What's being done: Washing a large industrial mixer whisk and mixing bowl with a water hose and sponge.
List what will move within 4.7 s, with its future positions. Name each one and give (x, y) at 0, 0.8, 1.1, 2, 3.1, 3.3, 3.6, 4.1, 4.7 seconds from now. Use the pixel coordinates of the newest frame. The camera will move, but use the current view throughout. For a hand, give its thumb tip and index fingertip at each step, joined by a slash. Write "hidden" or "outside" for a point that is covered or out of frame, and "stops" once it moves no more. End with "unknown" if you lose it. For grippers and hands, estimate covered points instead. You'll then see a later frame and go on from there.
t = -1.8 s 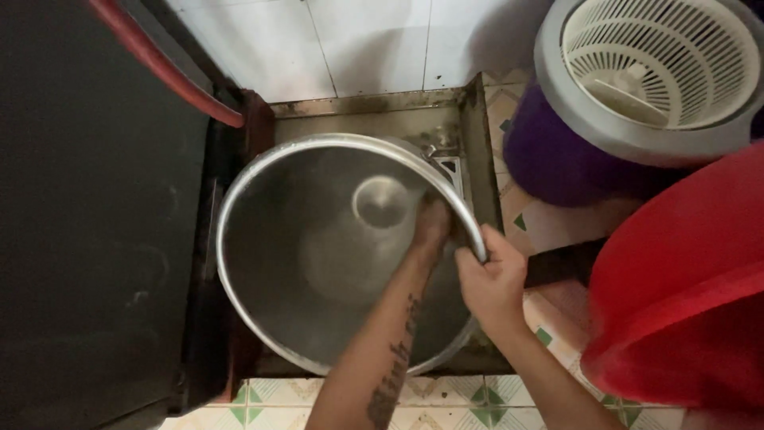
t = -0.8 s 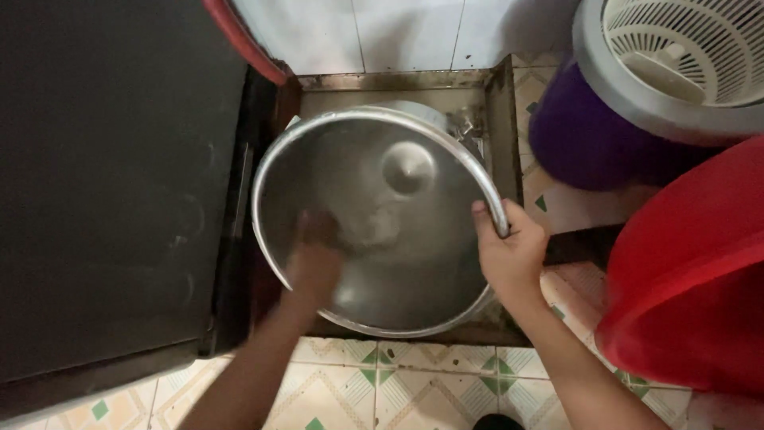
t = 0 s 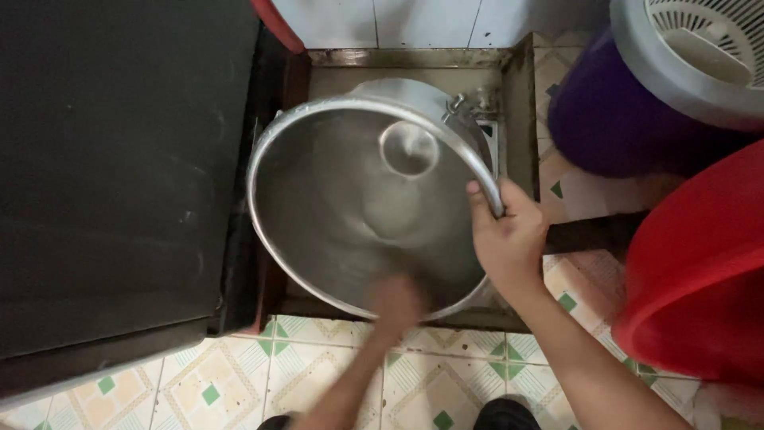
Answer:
large steel mixing bowl: (375, 203) (371, 200) (381, 185) (373, 198) (375, 185) (385, 184) (381, 170) (388, 136) (392, 168)
brownish mesh scrubbing sponge: (403, 269) (461, 196) (390, 245) (391, 239) (453, 240) (306, 190) (475, 216) (395, 245) (416, 260)
left hand: (409, 275)/(406, 267) (389, 217)/(391, 189) (410, 251)/(414, 225) (407, 236)/(403, 221) (448, 223)/(449, 208) (337, 239)/(332, 235) (492, 250)/(489, 201) (403, 271)/(415, 249) (423, 289)/(442, 248)
right hand: (471, 185)/(486, 208) (478, 182)/(501, 213) (482, 175)/(492, 198) (474, 182)/(494, 214) (476, 171)/(482, 189) (490, 169)/(496, 197) (487, 161)/(491, 186) (462, 186)/(476, 182) (494, 169)/(501, 179)

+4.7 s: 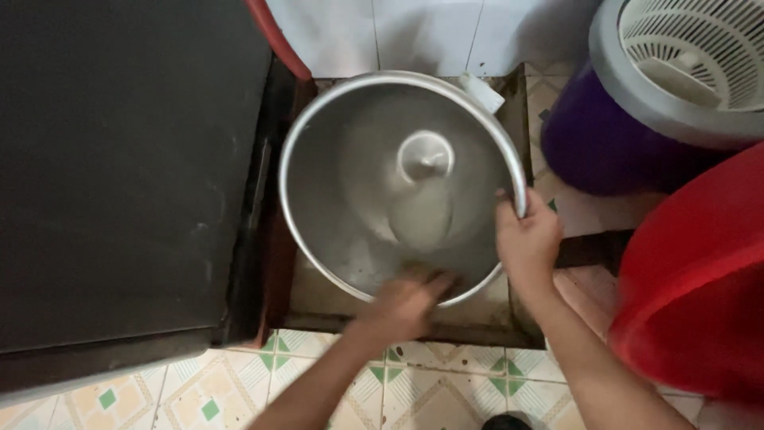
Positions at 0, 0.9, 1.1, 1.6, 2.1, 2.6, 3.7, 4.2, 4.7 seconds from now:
large steel mixing bowl: (403, 189) (380, 204) (383, 199) (378, 202) (384, 197) (400, 197) (405, 172) (392, 210) (397, 193)
brownish mesh scrubbing sponge: (424, 277) (456, 228) (455, 258) (453, 228) (324, 207) (345, 243) (464, 262) (344, 187) (468, 248)
left hand: (431, 306)/(449, 266) (481, 224)/(478, 224) (454, 241)/(456, 236) (472, 225)/(476, 219) (383, 237)/(380, 232) (381, 268)/(377, 252) (443, 289)/(450, 262) (351, 211)/(342, 194) (463, 226)/(464, 221)
right hand: (500, 191)/(506, 200) (464, 187)/(488, 212) (471, 182)/(479, 194) (463, 182)/(477, 204) (471, 181)/(475, 200) (495, 182)/(496, 196) (503, 160)/(505, 175) (475, 187)/(489, 205) (485, 174)/(491, 191)

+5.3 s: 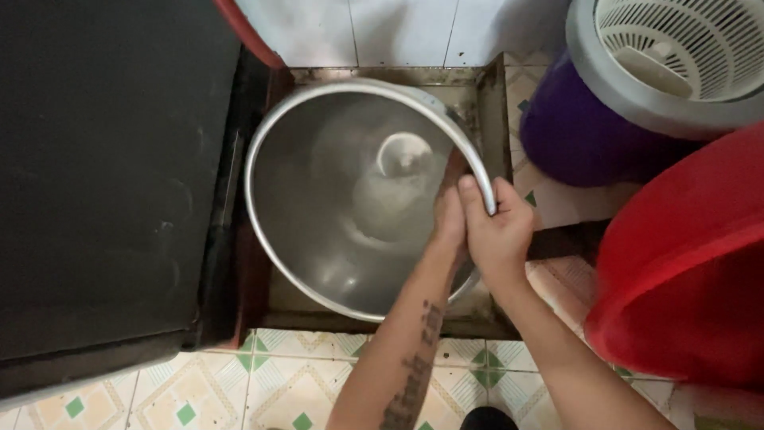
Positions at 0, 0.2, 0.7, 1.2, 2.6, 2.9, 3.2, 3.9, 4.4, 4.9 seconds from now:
large steel mixing bowl: (370, 199) (385, 189) (390, 183) (387, 151) (376, 168) (377, 174) (383, 150) (397, 163) (388, 144) (386, 134)
brownish mesh scrubbing sponge: (455, 173) (374, 266) (461, 273) (451, 232) (407, 131) (337, 64) (388, 103) (428, 167) (386, 86) (352, 47)
left hand: (476, 188)/(486, 201) (403, 274)/(401, 264) (460, 289)/(456, 246) (433, 263)/(450, 234) (417, 160)/(404, 119) (357, 74)/(358, 72) (412, 151)/(395, 100) (432, 200)/(436, 154) (397, 119)/(384, 84) (361, 76)/(349, 36)
right hand: (464, 182)/(480, 211) (480, 174)/(485, 201) (477, 160)/(484, 180) (461, 186)/(467, 192) (432, 68)/(430, 117) (393, 108)/(399, 114) (407, 74)/(404, 108) (463, 106)/(444, 152) (441, 137)/(443, 162) (418, 168)/(420, 168)

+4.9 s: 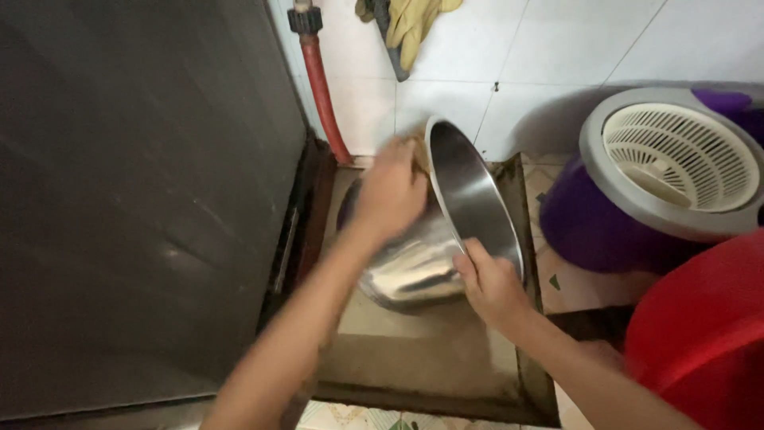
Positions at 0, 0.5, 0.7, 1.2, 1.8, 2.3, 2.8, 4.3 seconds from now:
large steel mixing bowl: (432, 221) (438, 236) (435, 238) (435, 240) (432, 229) (436, 236) (436, 236) (445, 261)
brownish mesh scrubbing sponge: (412, 153) (422, 180) (440, 182) (402, 158) (407, 151) (451, 232) (476, 272) outside
left hand: (419, 175)/(409, 145) (427, 201)/(422, 169) (441, 201)/(437, 167) (408, 171)/(399, 138) (407, 169)/(399, 147) (449, 255)/(444, 217) (463, 306)/(477, 268) outside
right hand: (462, 253)/(460, 251) (480, 248)/(474, 215) (481, 224)/(474, 203) (485, 270)/(482, 250) (481, 277)/(477, 257) (479, 214)/(457, 225) (482, 192)/(456, 214) (441, 214)/(445, 235)

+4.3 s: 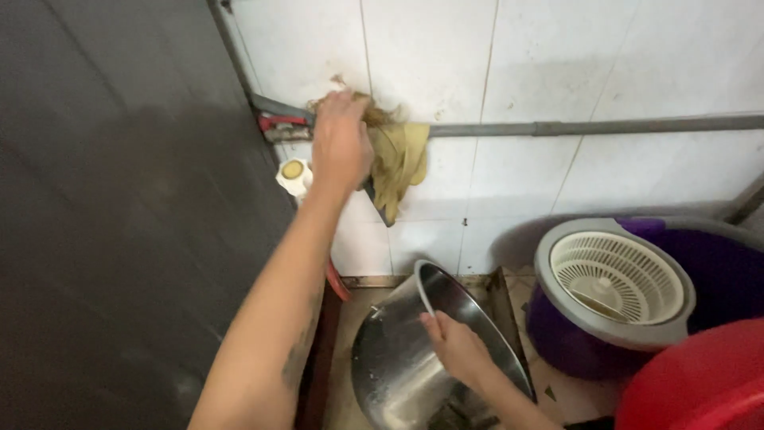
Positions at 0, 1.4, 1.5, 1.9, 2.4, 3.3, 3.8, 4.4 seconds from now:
large steel mixing bowl: (432, 356) (424, 348) (419, 348) (424, 360) (413, 354) (406, 338) (394, 321) (401, 316)
brownish mesh scrubbing sponge: (361, 110) hidden hidden (333, 112) (333, 112) hidden hidden hidden
red rubber water hose: (335, 281) (335, 281) (335, 281) (335, 281) (335, 281) (327, 253) (335, 261) (327, 249)
white tap knob with yellow cap: (294, 174) (294, 174) (294, 174) (294, 174) (278, 149) (289, 149) stops
left hand: (368, 135)/(369, 98) (313, 329)/(316, 339) (307, 334)/(315, 348) (301, 221)/(262, 196) (303, 125)/(273, 132) (341, 225)/(354, 249) (347, 229)/(365, 253) (351, 227)/(357, 245)
right hand: (424, 313)/(431, 330) (527, 315)/(502, 327) (515, 304)/(493, 319) (438, 298)/(454, 335) (412, 317)/(425, 321) (424, 322)/(419, 288) (405, 274)/(405, 263) (442, 379)/(444, 356)

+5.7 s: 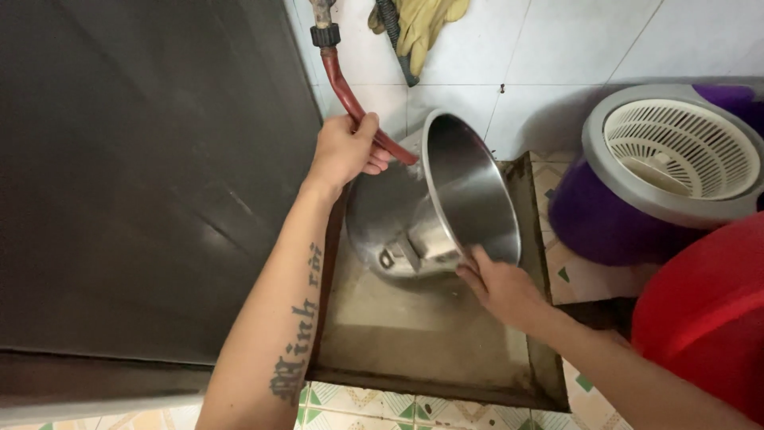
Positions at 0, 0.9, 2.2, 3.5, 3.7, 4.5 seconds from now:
large steel mixing bowl: (432, 203) (437, 203) (437, 199) (449, 240) stops
red rubber water hose: (357, 116) (364, 124) (354, 121) (343, 107) stops
left hand: (374, 113)/(381, 140) (385, 124)/(383, 147) (385, 133)/(380, 148) (399, 259)/(399, 284) (374, 256)/(379, 269) (378, 274)/(389, 285)
right hand: (459, 269)/(467, 255) (422, 185)/(435, 134) (445, 181)/(448, 150) (492, 261)/(481, 278) (513, 256)/(506, 276) (491, 275)/(482, 295)

